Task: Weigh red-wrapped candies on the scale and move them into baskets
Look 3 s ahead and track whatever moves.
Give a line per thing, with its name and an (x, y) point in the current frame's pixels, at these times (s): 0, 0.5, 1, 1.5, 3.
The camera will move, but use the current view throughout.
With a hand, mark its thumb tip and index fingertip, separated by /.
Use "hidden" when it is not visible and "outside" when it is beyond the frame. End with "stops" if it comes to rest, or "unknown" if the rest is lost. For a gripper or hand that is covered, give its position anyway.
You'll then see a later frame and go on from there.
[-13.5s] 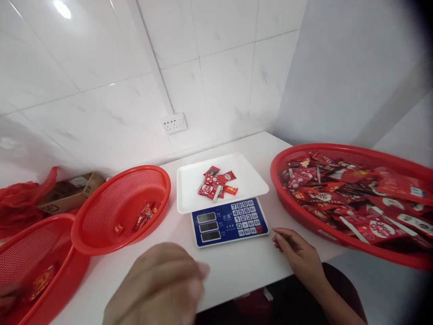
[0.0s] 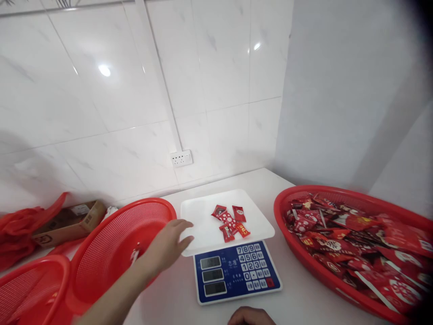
dark red candy packet: (219, 212) (219, 212) (218, 212) (220, 211) (156, 237)
red candy packet with white dots: (229, 222) (229, 222) (226, 218) hidden (143, 266)
small red-orange candy: (243, 230) (241, 231) hidden hidden (236, 214)
small red square candy: (227, 234) (223, 234) (182, 244) (130, 257) (130, 257)
left hand: (190, 235)/(193, 225) (222, 235)/(229, 228) (163, 240)/(164, 230) (187, 275)/(194, 271) (185, 272)/(191, 268)

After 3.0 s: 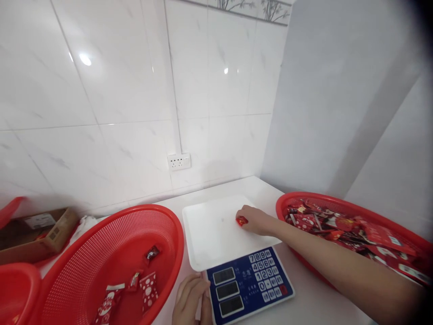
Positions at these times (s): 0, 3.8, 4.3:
small red-orange candy: (242, 220) (141, 261) (141, 261)
red candy packet with white print: hidden (302, 220) (298, 191)
right hand: (244, 223)/(236, 222) (308, 230)/(296, 221) (303, 196)/(305, 202)

